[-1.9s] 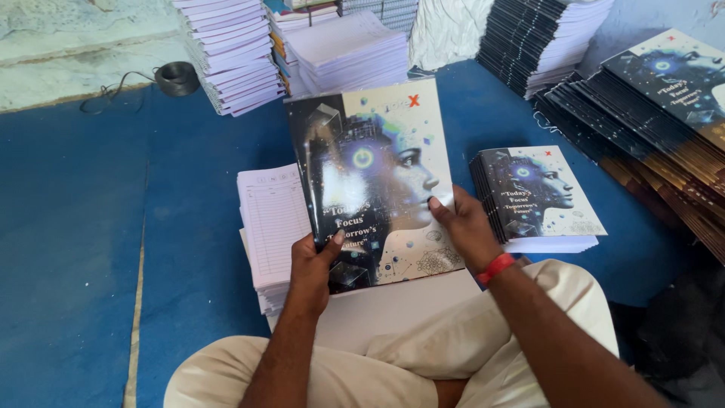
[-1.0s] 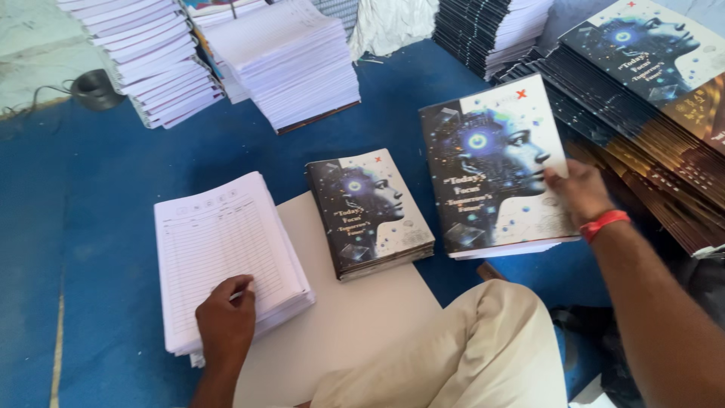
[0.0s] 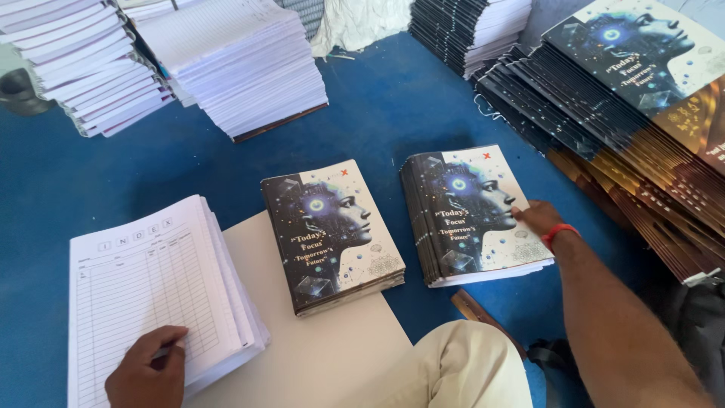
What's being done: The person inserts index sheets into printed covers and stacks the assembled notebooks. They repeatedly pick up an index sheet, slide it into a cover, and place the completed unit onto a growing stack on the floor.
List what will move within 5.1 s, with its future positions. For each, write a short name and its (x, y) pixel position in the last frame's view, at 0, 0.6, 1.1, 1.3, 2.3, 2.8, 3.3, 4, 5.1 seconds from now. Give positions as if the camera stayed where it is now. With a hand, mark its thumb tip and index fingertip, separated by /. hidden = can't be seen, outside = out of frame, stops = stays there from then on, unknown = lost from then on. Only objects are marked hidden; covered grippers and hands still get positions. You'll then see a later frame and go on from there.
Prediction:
left hand: (179, 343)/(181, 332) (179, 345)/(182, 334) (179, 344)/(181, 332) (180, 340)/(182, 327) (152, 342)/(86, 330) unknown
right hand: (512, 212)/(512, 214) (507, 213)/(516, 214) (505, 213)/(526, 206) (503, 203)/(523, 184) (494, 191)/(521, 185) (493, 179)/(505, 192) (504, 187)/(514, 203) (542, 236)/(549, 266) (355, 284)/(360, 280)

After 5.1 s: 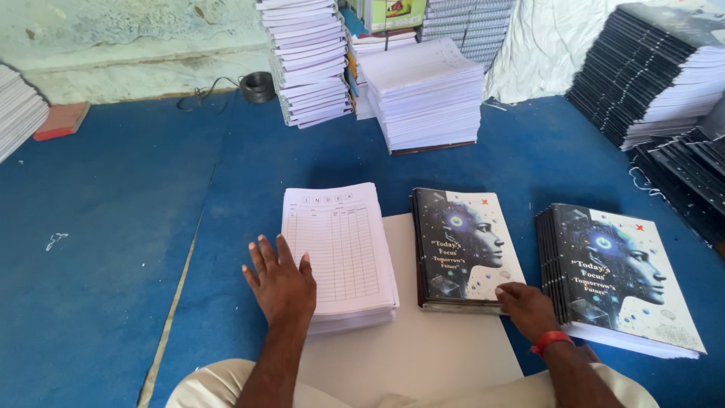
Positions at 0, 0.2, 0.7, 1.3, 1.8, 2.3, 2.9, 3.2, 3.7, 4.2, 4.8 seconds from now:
bundle of white index sheets: (338, 249) (338, 249) (337, 248) (335, 248) (412, 242) (458, 265) (564, 264) (607, 248) (627, 248) (620, 248) (535, 249)
folded cover with printed face: (468, 245) (468, 245) (468, 245) (468, 245) (468, 245) (468, 245) (468, 245) (468, 245) (468, 245) (469, 245) (464, 197)
left hand: (307, 257)/(279, 238) (330, 265)/(303, 244) (295, 231)/(275, 227) (314, 228)/(309, 219) (386, 236)/(387, 219) (442, 265)/(442, 248) (455, 229)/(452, 235) (466, 262)/(460, 255) (501, 305)/(493, 276) (486, 292)/(485, 283) (482, 190)/(489, 196)
right hand: (498, 291)/(499, 290) (498, 289)/(499, 286) (494, 285)/(493, 282) (495, 275)/(491, 269) (504, 265)/(482, 255) (508, 284)/(494, 260) (597, 262)/(579, 243) (621, 259)/(603, 250) (629, 262)/(618, 256) (623, 264)/(615, 258) (578, 260)/(559, 245)

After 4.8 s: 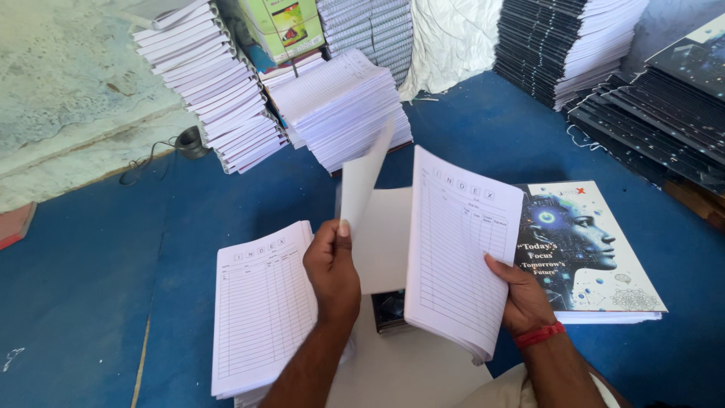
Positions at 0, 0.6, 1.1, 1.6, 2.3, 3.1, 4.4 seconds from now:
bundle of white index sheets: (462, 249) (480, 177) (483, 188) (484, 206) (474, 213) (475, 214) hidden
folded cover with printed face: (368, 221) (435, 274) (451, 277) (449, 275) (456, 277) (457, 289) (403, 274)
left hand: (349, 225)/(364, 227) (408, 365)/(424, 362) (358, 246)/(355, 223) (337, 251)/(350, 233) (337, 256)/(351, 237) (355, 263)/(355, 235) (355, 261)/(361, 256)
right hand: (488, 258)/(474, 244) (487, 261)/(473, 238) (488, 268)/(473, 247) (500, 276)/(482, 259) (502, 285)/(485, 267) (490, 283)/(476, 269) (452, 271)/(445, 261)

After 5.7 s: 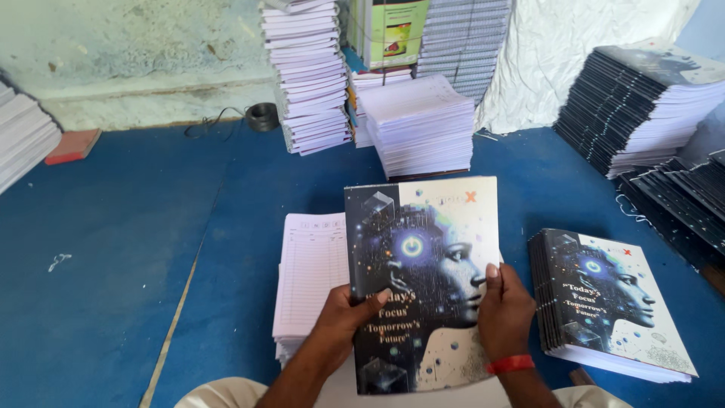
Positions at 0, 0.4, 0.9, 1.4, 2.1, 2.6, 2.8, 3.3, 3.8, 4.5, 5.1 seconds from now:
folded cover with printed face: (426, 283) (379, 281) (370, 270) (372, 268) (364, 263) (365, 264) (362, 264) (375, 272) (428, 260) (659, 271) (637, 289)
left hand: (380, 289)/(385, 294) (343, 295)/(346, 296) (339, 294)/(343, 293) (337, 296)/(343, 294) (333, 295)/(339, 293) (332, 296)/(339, 294) (329, 296)/(336, 294) (341, 298)/(346, 297) (333, 289)/(345, 289) (362, 311)/(357, 295) (345, 319)/(339, 304)
right hand: (489, 265)/(482, 278) (421, 268)/(432, 263) (433, 264)/(446, 260) (439, 267)/(447, 266) (440, 268)/(450, 257) (438, 270)/(446, 265) (436, 269)/(443, 270) (427, 260)/(437, 255) (490, 244)/(492, 247) outside (701, 285)/(697, 290)

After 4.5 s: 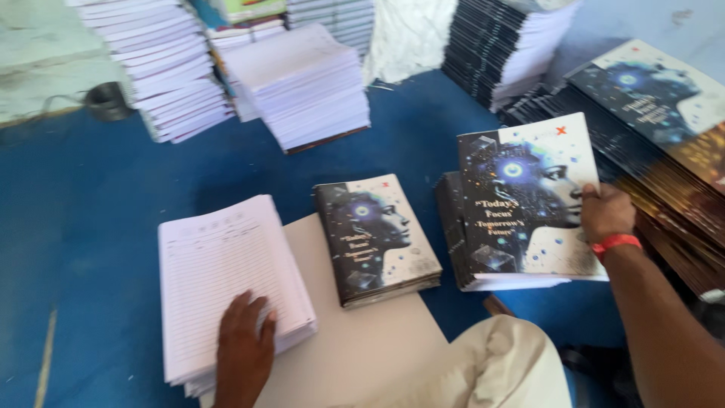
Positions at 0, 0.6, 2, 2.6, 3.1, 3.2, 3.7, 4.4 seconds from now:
folded cover with printed face: (532, 197) (523, 215) (511, 226) (517, 225) stops
left hand: (271, 315)/(263, 299) (265, 321)/(255, 308) (259, 325)/(246, 315) (264, 323)/(254, 311) (275, 323)/(265, 307) (270, 320)/(260, 305) (178, 289)/(160, 287) (192, 300)/(151, 296)
right hand: (584, 186)/(589, 190) (566, 200)/(564, 204) (548, 212)/(559, 217) (531, 206)/(540, 196) (423, 253)/(427, 244) (414, 267)/(416, 257) (411, 286)/(411, 276) (411, 290)/(410, 281)

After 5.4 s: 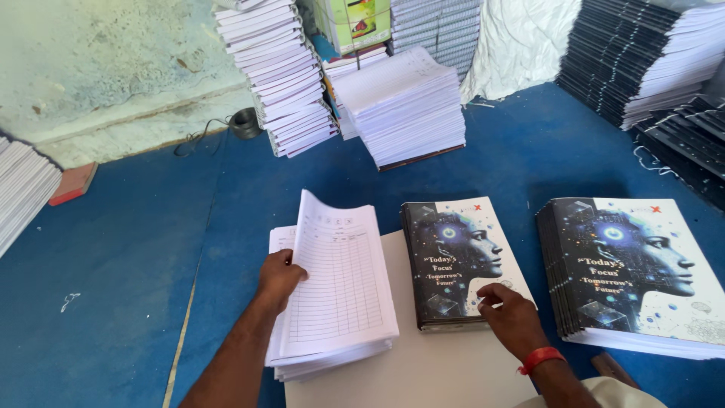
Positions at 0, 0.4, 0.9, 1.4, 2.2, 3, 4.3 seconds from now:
bundle of white index sheets: (338, 278) (405, 279) (444, 294) (434, 298) (449, 304) (452, 306) (458, 270)
left hand: (307, 274)/(306, 258) (369, 288)/(371, 266) (399, 290)/(406, 284) (388, 291)/(399, 297) (399, 302)/(408, 305) (402, 270)/(402, 273) (384, 240)/(378, 230)
right hand: (481, 305)/(480, 294) (469, 296)/(473, 269) (480, 305)/(475, 291) (498, 287)/(504, 263) (525, 282)/(522, 273) (519, 287)/(522, 268) (509, 302)/(485, 305)

